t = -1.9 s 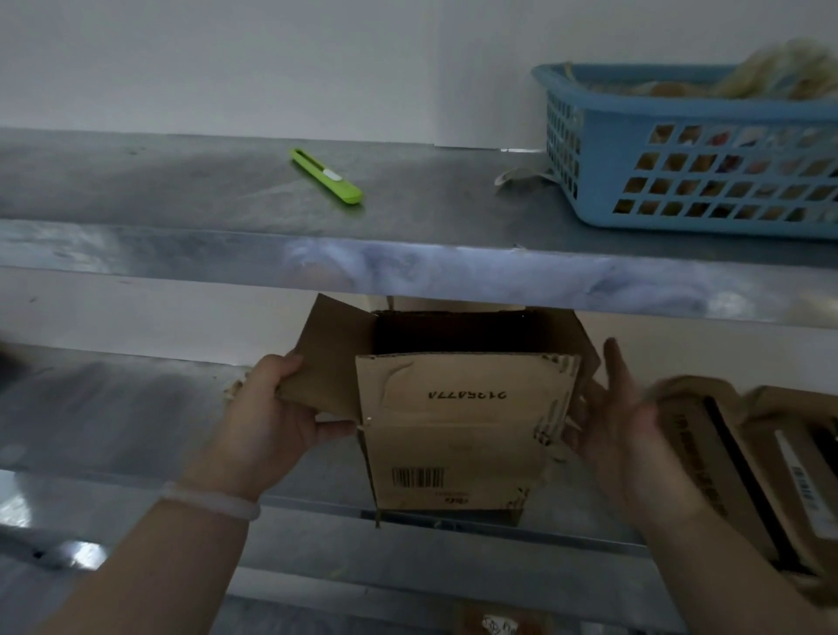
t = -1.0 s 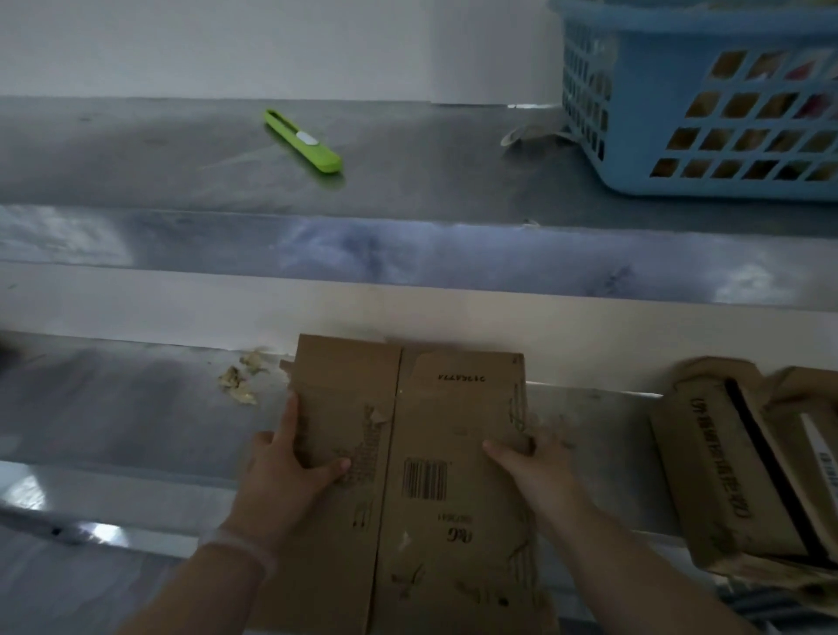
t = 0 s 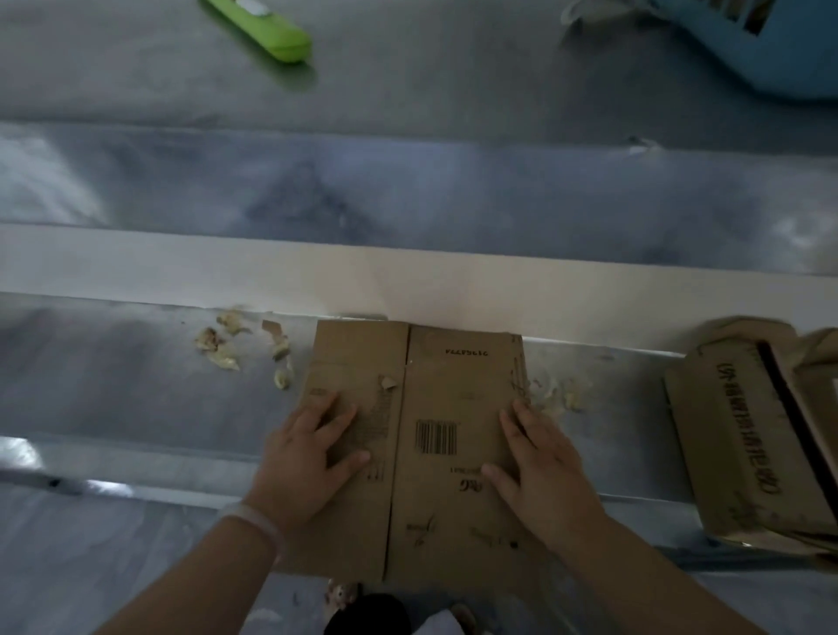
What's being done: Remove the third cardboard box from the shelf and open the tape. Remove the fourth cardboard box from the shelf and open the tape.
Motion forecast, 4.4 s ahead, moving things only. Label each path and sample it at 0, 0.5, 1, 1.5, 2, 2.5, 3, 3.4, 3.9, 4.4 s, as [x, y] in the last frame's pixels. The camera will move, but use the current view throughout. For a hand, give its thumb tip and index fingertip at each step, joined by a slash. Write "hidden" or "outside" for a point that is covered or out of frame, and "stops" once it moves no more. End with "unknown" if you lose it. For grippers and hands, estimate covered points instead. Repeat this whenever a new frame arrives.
large P&G cardboard box with barcode: [412, 452] [403, 485] outside outside outside outside outside outside hidden hidden
left hand: [369, 453]/[353, 397] [318, 480]/[269, 429] outside outside outside outside outside outside outside/[40, 488] [428, 568]/[485, 495]
right hand: [480, 458]/[506, 399] [498, 484]/[524, 483] [225, 518]/[245, 508] outside outside outside outside outside outside [475, 629]/[614, 620]

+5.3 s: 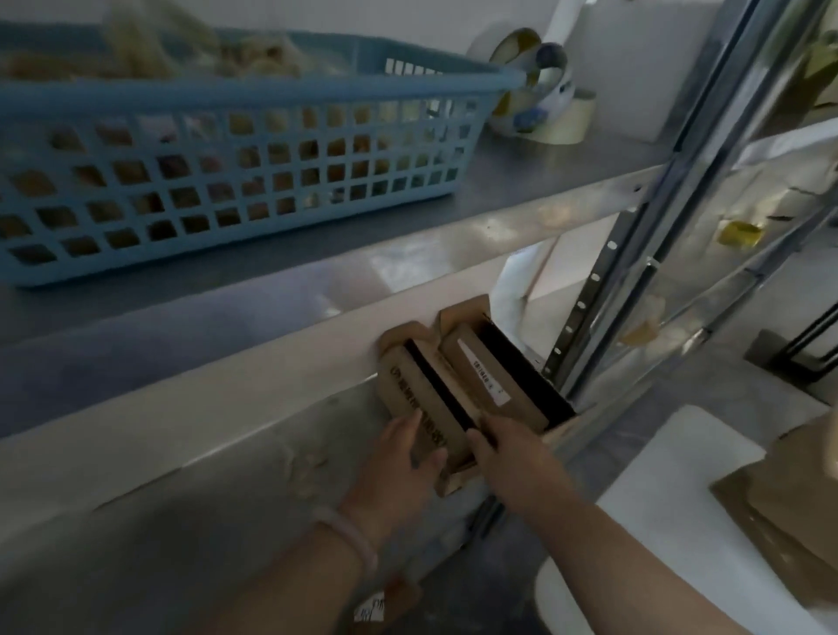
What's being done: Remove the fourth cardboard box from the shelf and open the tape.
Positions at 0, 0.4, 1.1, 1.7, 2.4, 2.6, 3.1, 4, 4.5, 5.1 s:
small narrow cardboard box with white label: [426, 399] [417, 424] [193, 518] [98, 607] [142, 565] [133, 565] [131, 560] [151, 554] [146, 564] [144, 560]
left hand: [447, 442]/[422, 404] [417, 459]/[394, 420] [65, 523]/[81, 507] outside outside outside [62, 615]/[70, 561] [96, 590]/[89, 537] stops
right hand: [471, 426]/[472, 438] [437, 446]/[449, 437] [261, 588]/[218, 494] outside/[57, 603] [141, 618]/[59, 601] [86, 630]/[49, 600] [181, 556]/[202, 507] [222, 547]/[226, 566] [212, 575]/[213, 589] [212, 568]/[213, 588]

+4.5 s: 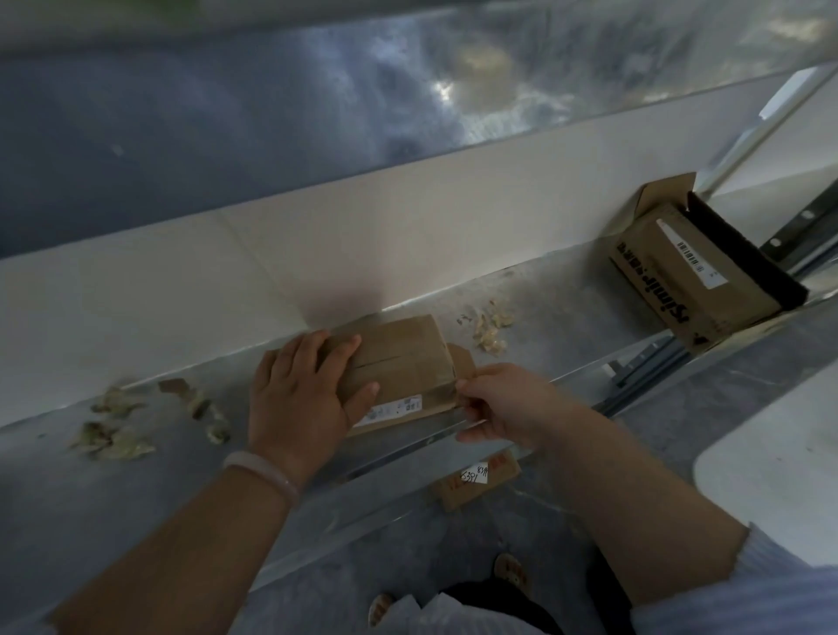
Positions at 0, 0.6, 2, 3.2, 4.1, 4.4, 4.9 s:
right hand: [452, 387]/[448, 399] [454, 381]/[455, 396] [451, 384]/[446, 394] [448, 336]/[450, 322] [453, 332]/[456, 317] [472, 351]/[449, 347] [466, 327]/[457, 359]

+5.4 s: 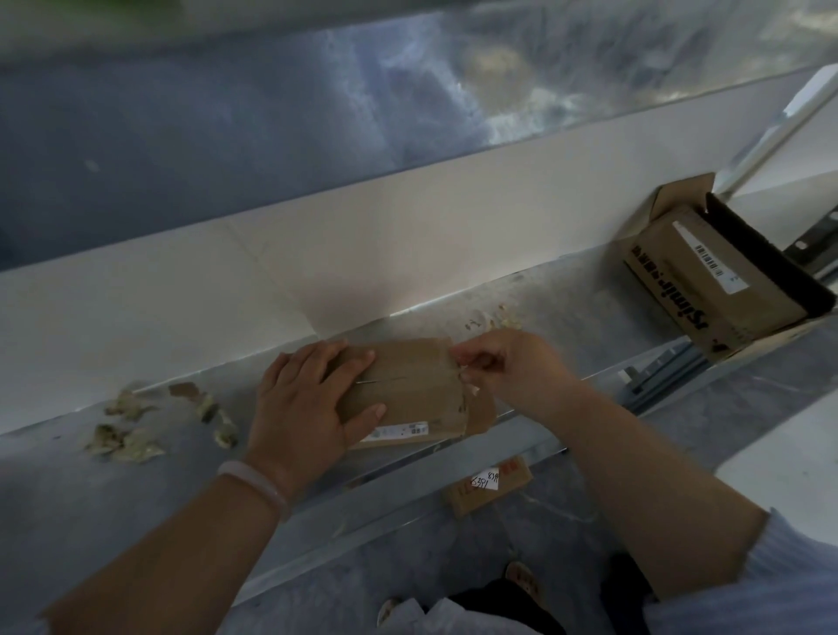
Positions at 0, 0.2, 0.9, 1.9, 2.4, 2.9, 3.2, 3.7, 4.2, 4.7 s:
left hand: [378, 404]/[362, 360] [378, 404]/[362, 361] [379, 404]/[364, 361] [379, 405]/[363, 363] [378, 406]/[364, 363] [379, 408]/[365, 363] [379, 410]/[366, 364] [378, 408]/[362, 354] [374, 411]/[360, 341] [324, 392]/[316, 345]
right hand: [463, 374]/[447, 351] [467, 356]/[455, 356] [458, 354]/[451, 345] [469, 322]/[463, 319] [420, 310]/[417, 309] [425, 337]/[430, 337] [430, 310]/[434, 315] [454, 293]/[440, 279] [438, 298]/[455, 308] [440, 306]/[459, 313]

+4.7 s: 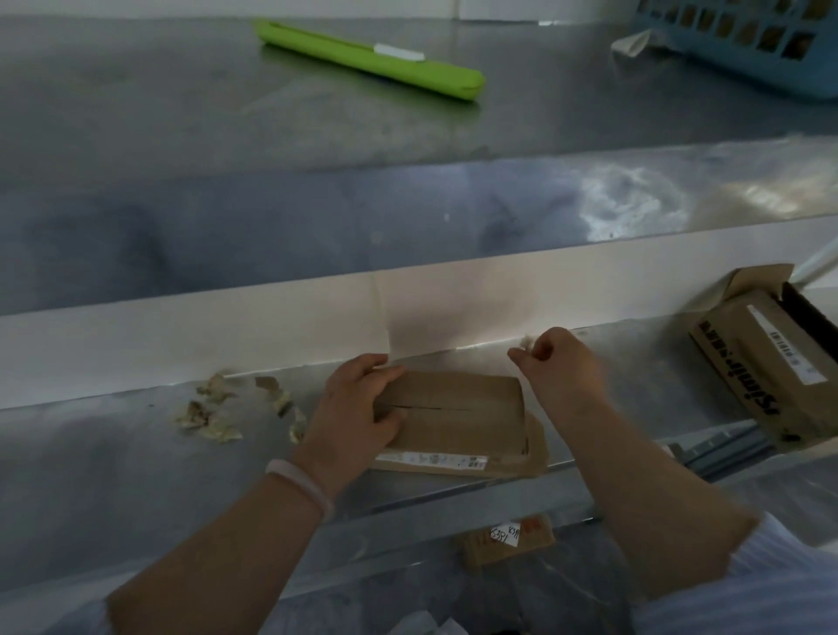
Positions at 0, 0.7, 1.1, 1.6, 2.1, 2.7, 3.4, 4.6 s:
small narrow cardboard box with white label: [445, 422] [448, 433] [432, 433] [432, 426] [430, 432] [437, 432] [442, 419] [438, 420]
left hand: [401, 409]/[399, 364] [399, 414]/[377, 366] [391, 411]/[364, 380] [354, 463]/[355, 455] [373, 436]/[355, 391] [370, 430]/[357, 386] [386, 462]/[378, 432] [354, 434]/[351, 429]
right hand: [516, 348]/[534, 358] [512, 349]/[509, 341] [434, 394]/[438, 363] [416, 445]/[412, 403] [456, 416]/[451, 386] [518, 439]/[523, 415] [415, 453]/[408, 400] [416, 457]/[409, 403]

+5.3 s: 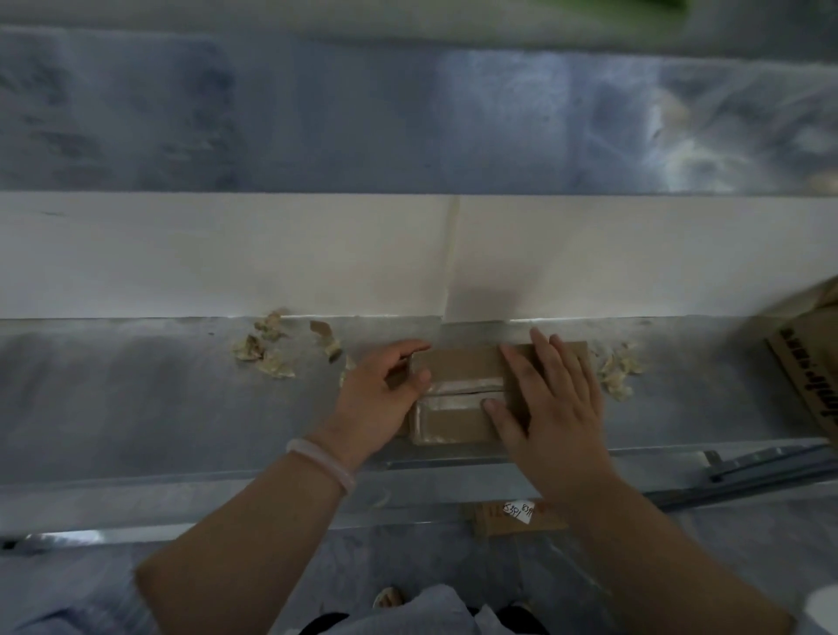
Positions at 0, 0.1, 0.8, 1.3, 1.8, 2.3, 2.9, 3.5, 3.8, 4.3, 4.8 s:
small narrow cardboard box with white label: [498, 393] [493, 387] [495, 384] [496, 382] [496, 383] [498, 381] [509, 368] [491, 384] [485, 393] [455, 403] [465, 405]
left hand: [428, 369]/[432, 341] [421, 362]/[424, 333] [416, 430]/[423, 412] [413, 404]/[410, 413] [406, 405]/[399, 408] [434, 397]/[424, 361] [442, 363]/[433, 330] [398, 341]/[413, 322] [446, 339]/[413, 314] [487, 446]/[459, 313] [477, 452]/[487, 360]
right hand: [492, 396]/[509, 347] [506, 388]/[532, 343] [465, 407]/[485, 359] [464, 406]/[488, 360] [465, 406]/[488, 361] [527, 400]/[527, 344] [607, 388]/[600, 369] [568, 386]/[560, 385] [512, 402]/[517, 366] [527, 403]/[510, 391] [544, 431]/[539, 421]

